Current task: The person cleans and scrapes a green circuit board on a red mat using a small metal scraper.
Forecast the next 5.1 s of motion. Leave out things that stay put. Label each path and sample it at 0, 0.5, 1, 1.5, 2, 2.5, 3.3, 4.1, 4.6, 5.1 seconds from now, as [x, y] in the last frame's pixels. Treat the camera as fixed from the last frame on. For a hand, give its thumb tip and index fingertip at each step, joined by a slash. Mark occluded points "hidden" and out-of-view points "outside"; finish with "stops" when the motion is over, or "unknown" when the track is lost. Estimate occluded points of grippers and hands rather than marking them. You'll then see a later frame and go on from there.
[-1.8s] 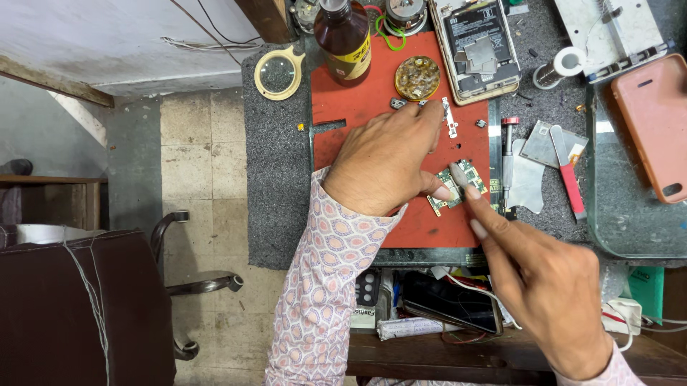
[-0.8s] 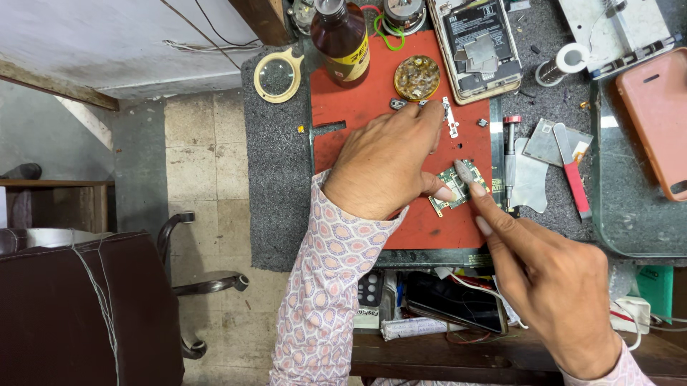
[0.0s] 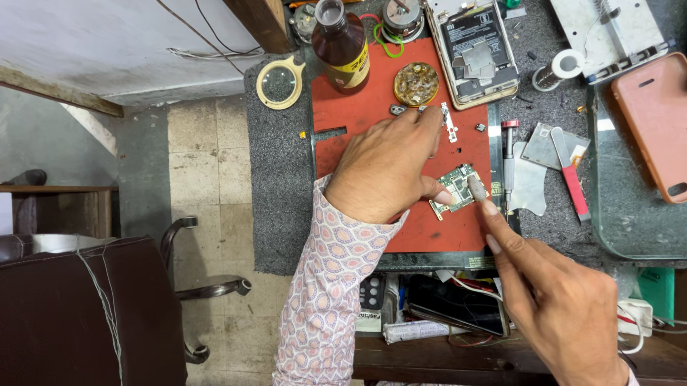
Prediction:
small grey metal scraper: [477, 190] [472, 178] [475, 187] [462, 170] [469, 188] [464, 181] [459, 179] [464, 185] [464, 171] [466, 181]
left hand: [450, 202]/[428, 138] [447, 202]/[430, 136] [448, 200]/[435, 112] [447, 201]/[435, 110] [445, 202]/[432, 114] [444, 204]/[432, 118] [448, 204]/[435, 111] [441, 198]/[428, 124] stops
right hand: [495, 247]/[486, 204] [496, 238]/[485, 196] [492, 243]/[483, 200] [489, 231]/[479, 192] [494, 243]/[481, 200] [487, 236]/[476, 196] [484, 238]/[474, 197] [483, 238]/[474, 196] [486, 224]/[480, 186] [485, 233]/[476, 192]

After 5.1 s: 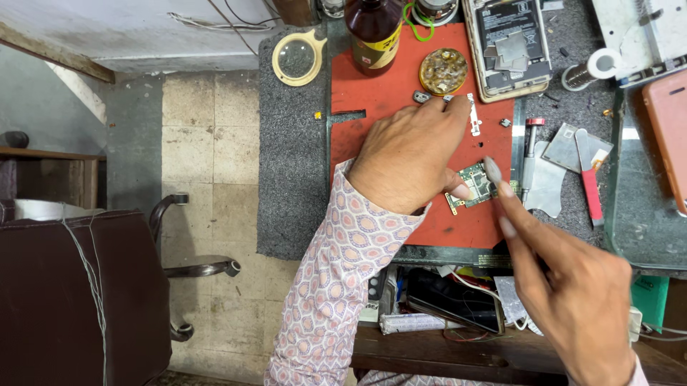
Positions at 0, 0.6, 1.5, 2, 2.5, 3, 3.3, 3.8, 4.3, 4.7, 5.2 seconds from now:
small grey metal scraper: [494, 173] [491, 162] [491, 176] [485, 172] [484, 187] [484, 170] [486, 173] [483, 189] [479, 183] [476, 178] [484, 193]
right hand: [509, 227]/[503, 184] [509, 222]/[509, 186] [501, 230]/[502, 191] [503, 228]/[499, 189] [499, 238]/[500, 200] [505, 228]/[506, 191] [507, 229]/[506, 196] [498, 245]/[493, 205] [499, 240]/[492, 201] [498, 242]/[490, 197] [504, 255]/[494, 206]

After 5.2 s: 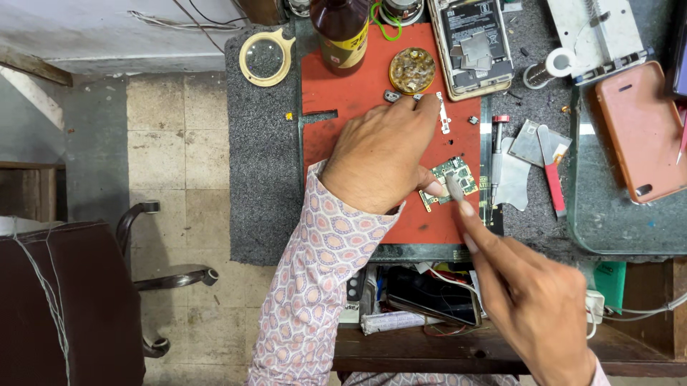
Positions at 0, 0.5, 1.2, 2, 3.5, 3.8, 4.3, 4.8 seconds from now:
right hand: [475, 248]/[464, 201] [470, 245]/[462, 200] [475, 247]/[464, 204] [476, 242]/[462, 196] [466, 249]/[461, 207] [464, 253]/[463, 208] [464, 257]/[462, 212] [468, 242]/[463, 201]

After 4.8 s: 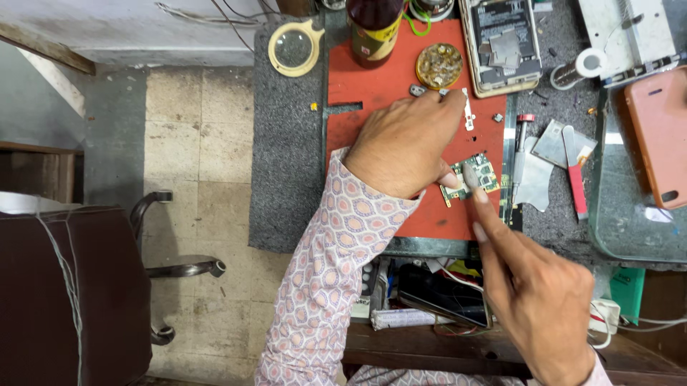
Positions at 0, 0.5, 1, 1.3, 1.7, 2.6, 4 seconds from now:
small grey metal scraper: [470, 178] [473, 189] [469, 168] [473, 166] [474, 165] [487, 176] [488, 179]
right hand: [485, 240]/[483, 198] [484, 246]/[482, 207] [486, 228]/[482, 184] [489, 229]/[485, 188] [487, 225]/[486, 186] [496, 230]/[496, 193] [498, 233]/[501, 199]

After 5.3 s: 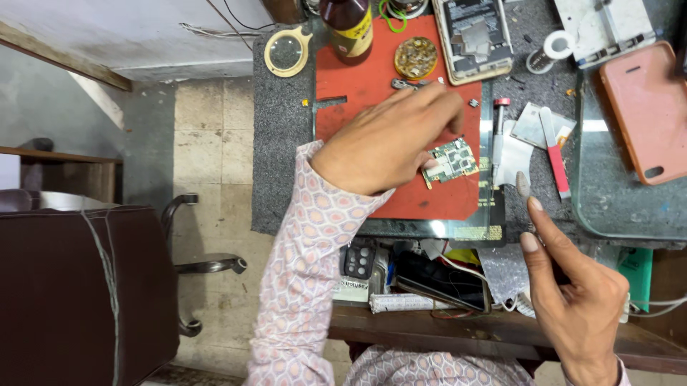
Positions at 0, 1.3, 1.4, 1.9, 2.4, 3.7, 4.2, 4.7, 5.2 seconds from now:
small grey metal scraper: [524, 186] [459, 179] [452, 169] [454, 167] [457, 178] [464, 192] [462, 187] stops
green circuit board: [450, 162] [445, 190] stops
left hand: [428, 164]/[446, 124] [452, 220]/[432, 169] [453, 218]/[431, 168] [451, 215]/[432, 166] [452, 214]/[432, 167] [441, 220]/[437, 168] stops
right hand: [526, 236]/[539, 199] [476, 233]/[468, 190] [473, 225]/[465, 184] [473, 222]/[467, 180] [477, 234]/[469, 193] [480, 247]/[475, 204] [481, 245]/[475, 200] [481, 249]/[475, 204] [478, 243]/[472, 201]

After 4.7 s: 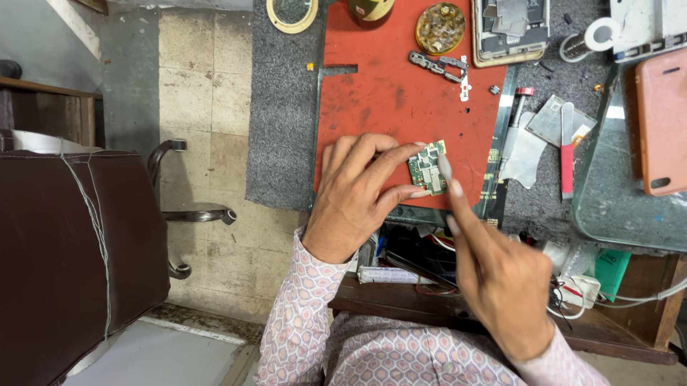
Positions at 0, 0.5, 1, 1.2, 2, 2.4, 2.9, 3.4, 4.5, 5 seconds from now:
small grey metal scraper: [445, 168] [443, 164] [443, 165] [443, 172] [439, 156] [437, 143] [437, 146] [438, 149] [447, 183] [448, 189]
right hand: [456, 228]/[454, 184] [454, 223]/[453, 180] [453, 223]/[452, 181] [454, 228]/[451, 185] [452, 216]/[449, 174] [451, 203]/[447, 161] [449, 205]/[446, 163] [452, 210]/[447, 166] [461, 240]/[458, 195] [461, 245]/[458, 200]

